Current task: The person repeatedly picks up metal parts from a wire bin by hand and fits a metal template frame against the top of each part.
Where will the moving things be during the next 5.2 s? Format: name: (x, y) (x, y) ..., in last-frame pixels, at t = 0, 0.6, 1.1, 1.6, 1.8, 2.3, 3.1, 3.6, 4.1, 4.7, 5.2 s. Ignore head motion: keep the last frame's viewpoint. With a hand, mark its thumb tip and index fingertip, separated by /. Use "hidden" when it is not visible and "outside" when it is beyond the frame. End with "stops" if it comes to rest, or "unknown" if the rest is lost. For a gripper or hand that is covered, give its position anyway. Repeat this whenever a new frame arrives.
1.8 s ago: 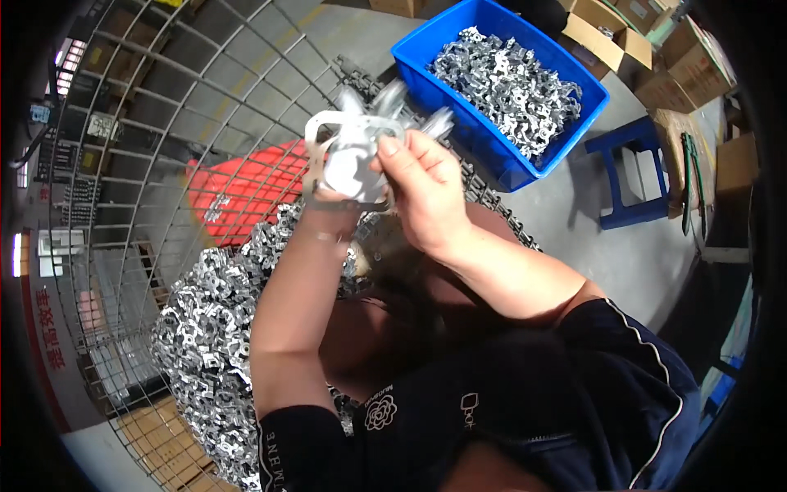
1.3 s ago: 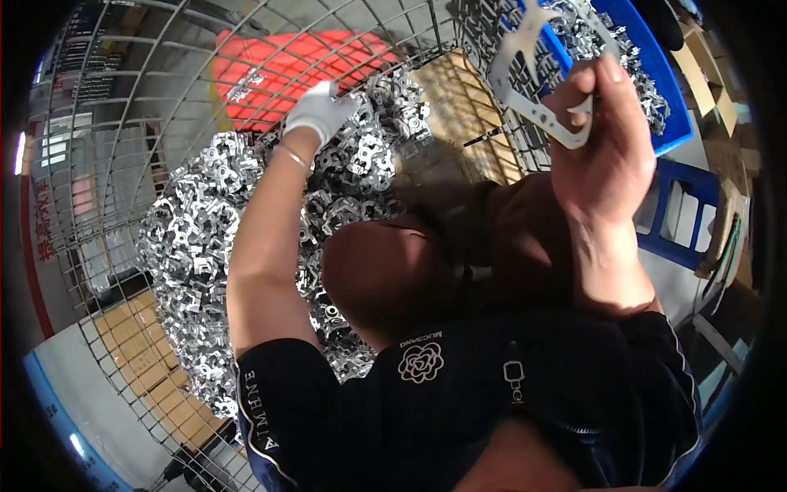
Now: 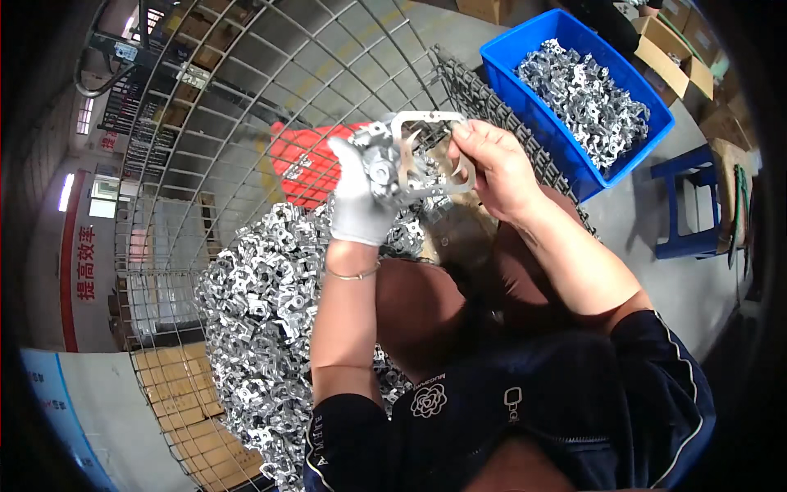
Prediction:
flat metal template frame: (433, 154) (414, 182) (416, 181) (417, 175) (417, 174) (444, 131) (458, 115) (450, 124) (436, 137) (442, 133) (435, 138)
handful of stamped metal parts: (384, 160) (408, 177) (409, 176) (411, 175) (412, 174) (429, 156) hidden hidden hidden hidden hidden
handful of stamped metal parts: hidden hidden hidden hidden hidden hidden hidden hidden (379, 195) (364, 190) (352, 144)
left hand: (330, 139)/(394, 128) (344, 153)/(412, 135) (349, 151)/(416, 135) (358, 145)/(415, 141) (359, 145)/(416, 141) (406, 130)/(440, 132) (385, 148)/(381, 147) (399, 211)/(388, 203) (400, 203)/(397, 203) (357, 189)/(358, 186) (359, 137)/(365, 134)
right hand: (458, 126)/(455, 150) (428, 152)/(430, 175) (428, 154)/(433, 176) (424, 152)/(433, 172) (426, 152)/(433, 172) (477, 112)/(466, 135) (491, 102)/(481, 116) (473, 111)/(463, 122) (472, 109)/(463, 130) (465, 119)/(458, 134) (463, 117)/(459, 134)

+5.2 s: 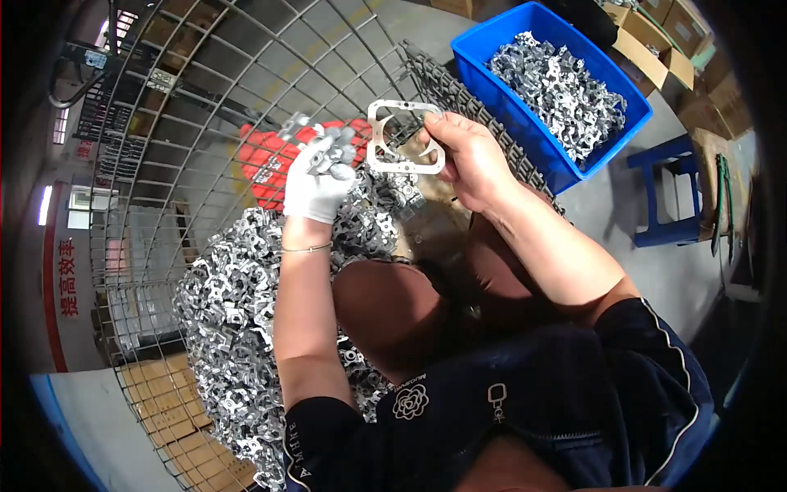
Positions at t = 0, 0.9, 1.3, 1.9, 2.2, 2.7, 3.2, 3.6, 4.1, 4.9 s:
flat metal template frame: (406, 138) (405, 136) (400, 147) (394, 162) stops
handful of stamped metal parts: (322, 145) (369, 157) (377, 159) (384, 155) (385, 157) (388, 162) stops
left hand: (329, 138)/(336, 134) (316, 129)/(376, 129) (322, 126)/(393, 118) (327, 124)/(404, 127) (329, 125)/(400, 124) (341, 127)/(407, 131) (336, 129)/(400, 129) (325, 131)/(402, 128) (338, 124)/(402, 127) (335, 129)/(404, 132)
right hand: (435, 115)/(430, 132) (431, 112)/(427, 135) (424, 118)/(423, 142) (413, 133)/(415, 156) (414, 133)/(414, 156) (409, 140)/(414, 162) stops

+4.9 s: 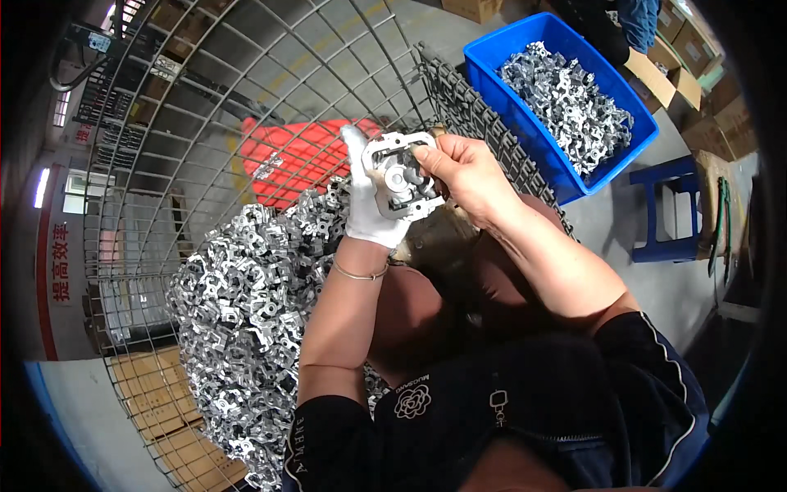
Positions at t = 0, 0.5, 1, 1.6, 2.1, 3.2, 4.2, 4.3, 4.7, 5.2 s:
flat metal template frame: (405, 175) (405, 173) (424, 147) (401, 169) (450, 131) (402, 138) (395, 138) (393, 138) (385, 136) (400, 136)
handful of stamped metal parts: (398, 173) (399, 172) (409, 152) (400, 153) (587, 73) hidden hidden hidden hidden hidden
left hand: (346, 132)/(419, 141) (354, 130)/(422, 142) (357, 127)/(412, 124) (382, 124)/(422, 133) (429, 51)/(481, 63) (380, 131)/(406, 129) (370, 134)/(388, 130) (370, 133)/(387, 130) (371, 139)/(384, 129) (379, 129)/(401, 122)
right hand: (417, 152)/(424, 173) (420, 148)/(426, 171) (448, 128)/(446, 149) (427, 151)/(425, 174) (481, 120)/(467, 142) (371, 303)/(350, 261) (370, 248)/(332, 145) (395, 248)/(364, 137) (486, 267)/(479, 121) (526, 215)/(521, 4)

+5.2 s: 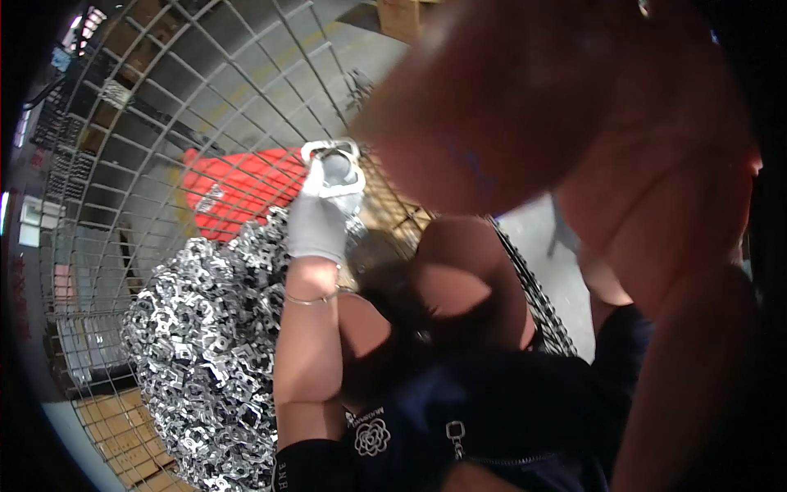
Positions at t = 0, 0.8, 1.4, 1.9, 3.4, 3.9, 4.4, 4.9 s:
flat metal template frame: (333, 169) (335, 173) (334, 179) (335, 162) (332, 172) (340, 167) (353, 171) (337, 174)
left hand: (313, 163)/(333, 155) (316, 178)/(337, 176) (316, 174)/(340, 171) (316, 166)/(340, 153) (304, 237)/(296, 236) (301, 240)/(287, 243) (289, 249)/(278, 254) (225, 214)/(237, 198)

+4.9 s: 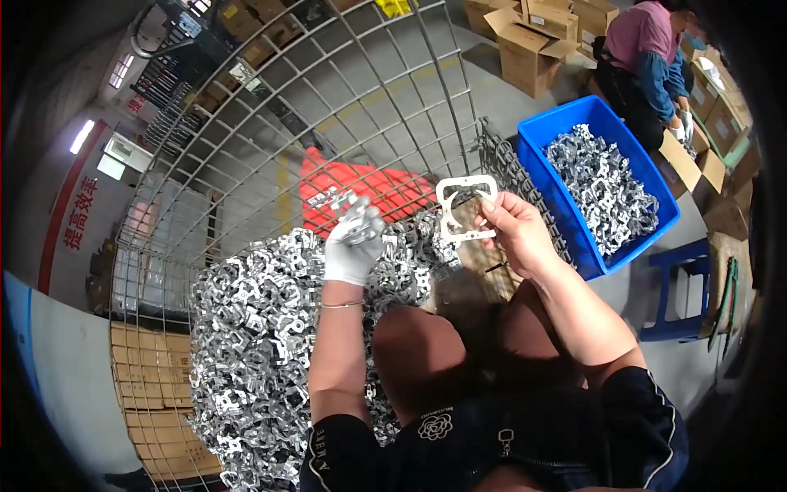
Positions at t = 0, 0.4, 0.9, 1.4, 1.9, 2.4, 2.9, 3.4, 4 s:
flat metal template frame: (467, 208) (454, 230) (457, 234) (457, 235) (455, 237) (458, 236) (453, 239) (454, 235) (467, 214)
handful of stamped metal parts: (347, 213) (435, 225) (446, 227) (447, 226) (444, 227) (446, 227) (444, 230) (448, 231) (453, 227)
left hand: (348, 214)/(362, 204) (398, 197)/(446, 200) (410, 202)/(460, 202) (410, 205)/(459, 202) (406, 206)/(452, 199) (407, 208)/(451, 200) (404, 209)/(452, 204) (416, 204)/(459, 205) (409, 197)/(459, 198)
right hand: (486, 203)/(486, 213) (481, 222)/(477, 234) (475, 228)/(480, 241) (474, 225)/(483, 243) (472, 228)/(480, 243) (474, 225)/(481, 241) (470, 228)/(474, 242) (467, 221)/(476, 237) (481, 211)/(480, 222)

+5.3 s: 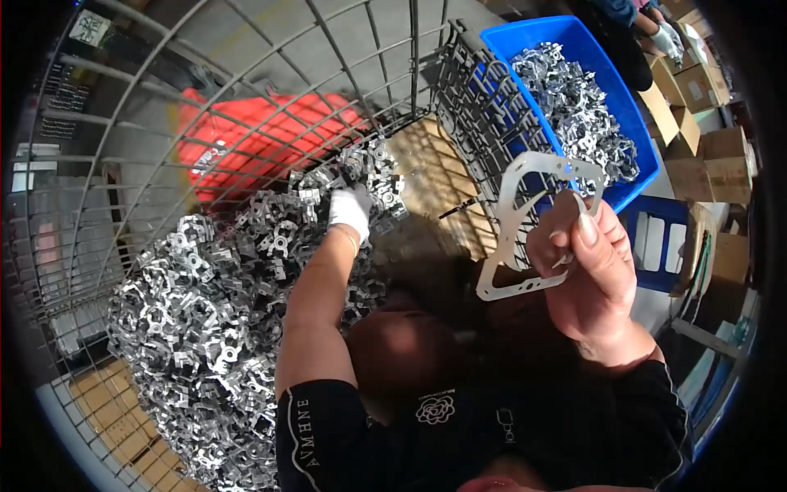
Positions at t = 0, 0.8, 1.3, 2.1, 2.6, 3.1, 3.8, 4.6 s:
flat metal template frame: (539, 226) (526, 219) (501, 285) (480, 259) (480, 248) (540, 236) (587, 196) (566, 219)
handful of stamped metal parts: (357, 187) (315, 162) (468, 269) (463, 243) (458, 233) (471, 199) hidden hidden
left hand: (362, 207)/(359, 201) (259, 143)/(311, 122) (375, 229)/(506, 197) (400, 201)/(486, 189) (397, 184)/(475, 187) (438, 161)/(483, 184) (337, 221)/(317, 206) (352, 261)/(344, 257)
right hand: (590, 228)/(576, 233) (562, 219)/(559, 236) (543, 252)/(533, 276) (506, 237)/(509, 262) (501, 221)/(507, 248) (572, 221)/(563, 244) (623, 198)/(611, 209) (611, 215)/(589, 237)

